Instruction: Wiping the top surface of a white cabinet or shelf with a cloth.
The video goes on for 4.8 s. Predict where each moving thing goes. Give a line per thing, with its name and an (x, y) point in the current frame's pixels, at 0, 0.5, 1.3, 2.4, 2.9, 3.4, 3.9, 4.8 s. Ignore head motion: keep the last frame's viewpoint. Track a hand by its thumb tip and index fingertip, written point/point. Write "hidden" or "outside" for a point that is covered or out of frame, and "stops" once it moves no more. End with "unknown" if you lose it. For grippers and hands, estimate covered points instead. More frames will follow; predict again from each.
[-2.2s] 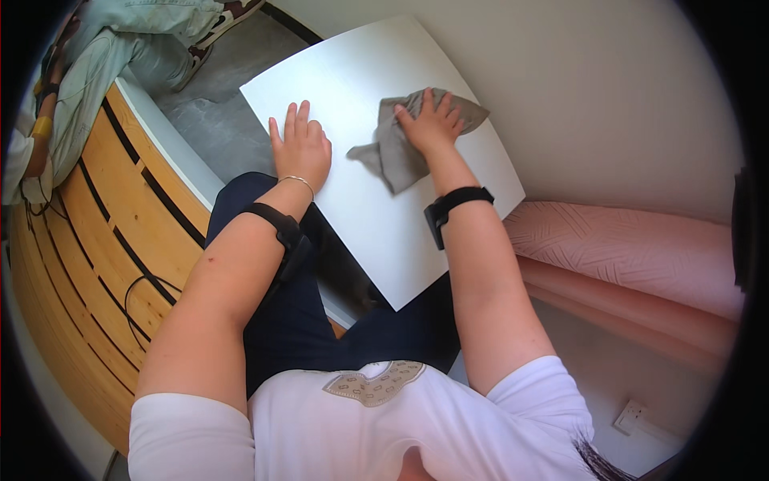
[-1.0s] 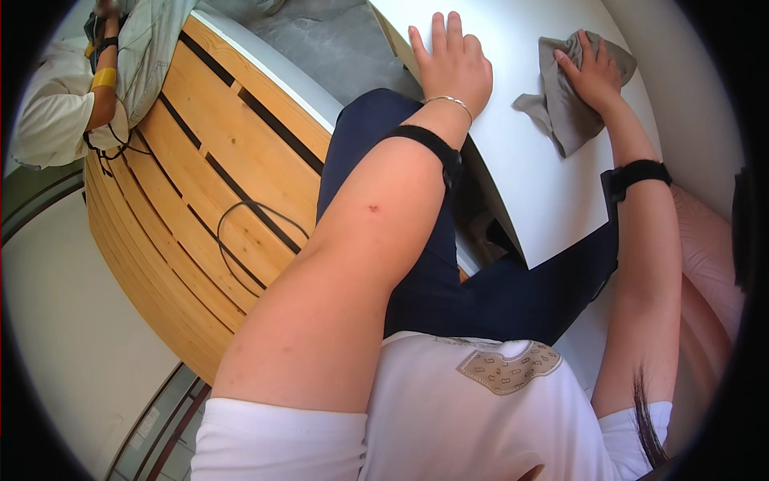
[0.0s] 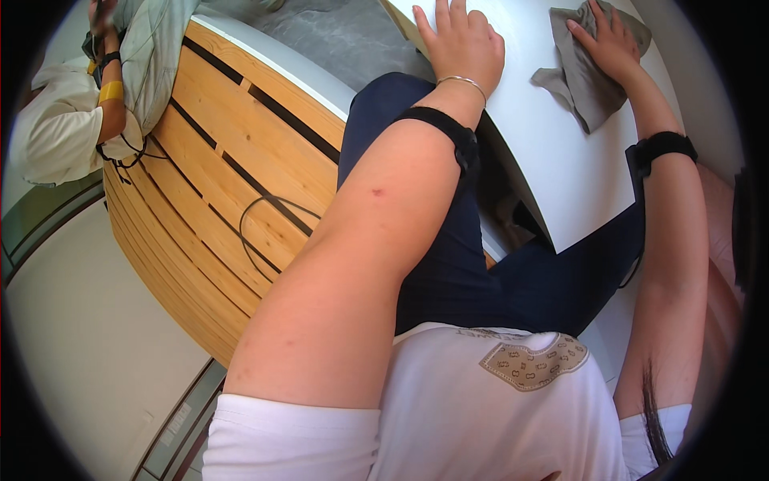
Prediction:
gray cloth: hidden hidden (590, 63) (587, 77) (585, 77) (588, 80) (587, 80) (591, 69)
left hand: (491, 28)/(480, 20) (490, 28)/(479, 21) (487, 28)/(476, 22) (499, 28)/(501, 36) (492, 28)/(496, 37) (590, 314)/(603, 271) (549, 411)/(559, 370) (489, 42)/(475, 6)

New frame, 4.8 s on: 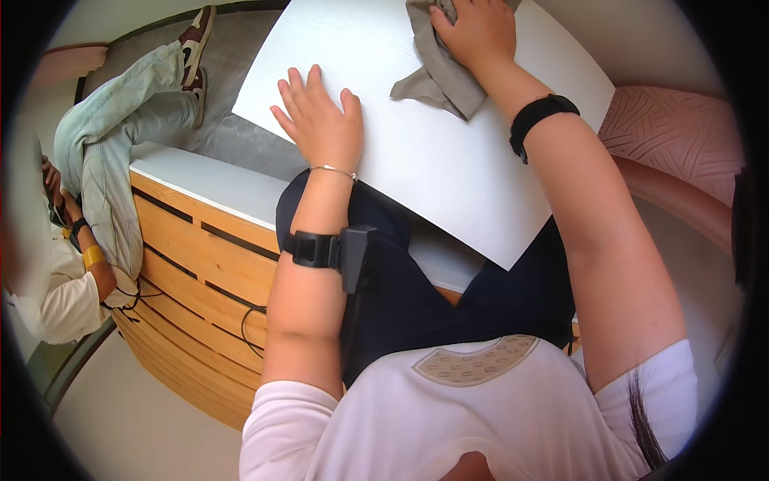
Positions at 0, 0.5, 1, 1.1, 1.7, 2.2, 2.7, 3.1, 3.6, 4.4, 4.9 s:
gray cloth: (453, 51) (456, 44) (496, 168) (497, 167) (475, 138) (476, 140) (477, 142) (484, 184) hidden hidden hidden
left hand: (343, 94)/(314, 69) (344, 86)/(315, 66) (340, 72)/(313, 54) (342, 70)/(315, 52) (349, 81)/(321, 62) (379, 160)/(353, 133) (383, 194)/(361, 168) (389, 174)/(363, 144) (394, 197)/(370, 164) unknown
right hand: (442, 9)/outside (433, 22)/outside (471, 185)/(478, 124) (471, 183)/(478, 121) (442, 144)/(460, 80) unknown

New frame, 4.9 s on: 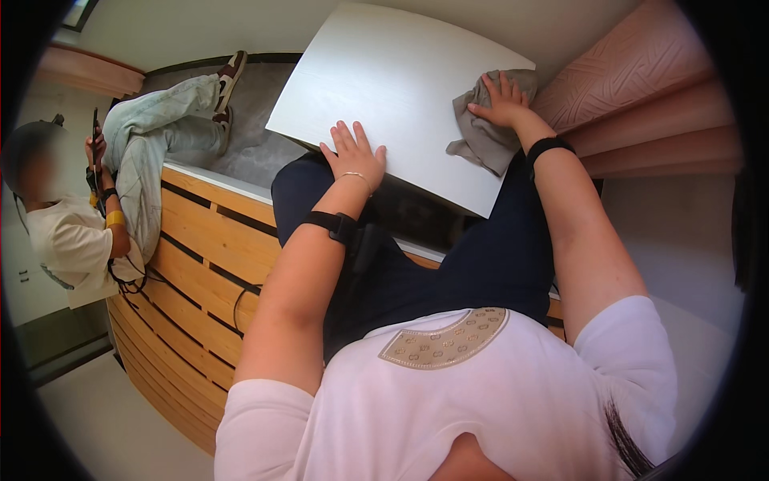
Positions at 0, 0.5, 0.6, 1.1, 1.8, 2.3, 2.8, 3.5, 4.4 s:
gray cloth: hidden hidden (481, 120) (429, 136) (398, 85) (322, 79) (396, 137) (360, 104) (289, 123)
left hand: (379, 149)/(354, 124) (405, 164)/(405, 134) (407, 161)/(407, 137) (409, 150)/(408, 136) (422, 73)/(404, 49) (329, 66)/(317, 51) (425, 166)/(401, 119) (385, 106)/(352, 74) (297, 118)/(273, 103)

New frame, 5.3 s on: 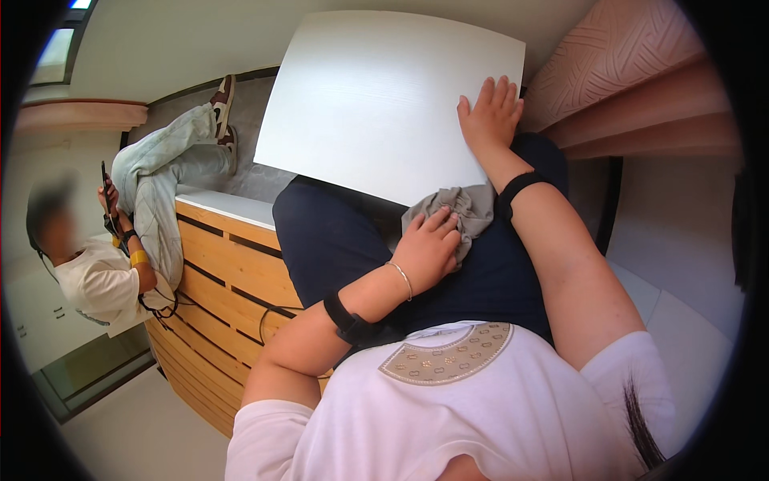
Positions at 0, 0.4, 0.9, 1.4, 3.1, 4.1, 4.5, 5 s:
gray cloth: (453, 218) (468, 252) (416, 257) (394, 181) (414, 182) (292, 154) (397, 172) (445, 186)
left hand: (449, 253)/(456, 239) (441, 258)/(456, 258) (401, 218)/(407, 226) (387, 206)/(383, 169) (412, 206)/(430, 169) (285, 153)/(262, 135) (411, 197)/(410, 149) (462, 216)/(475, 174)

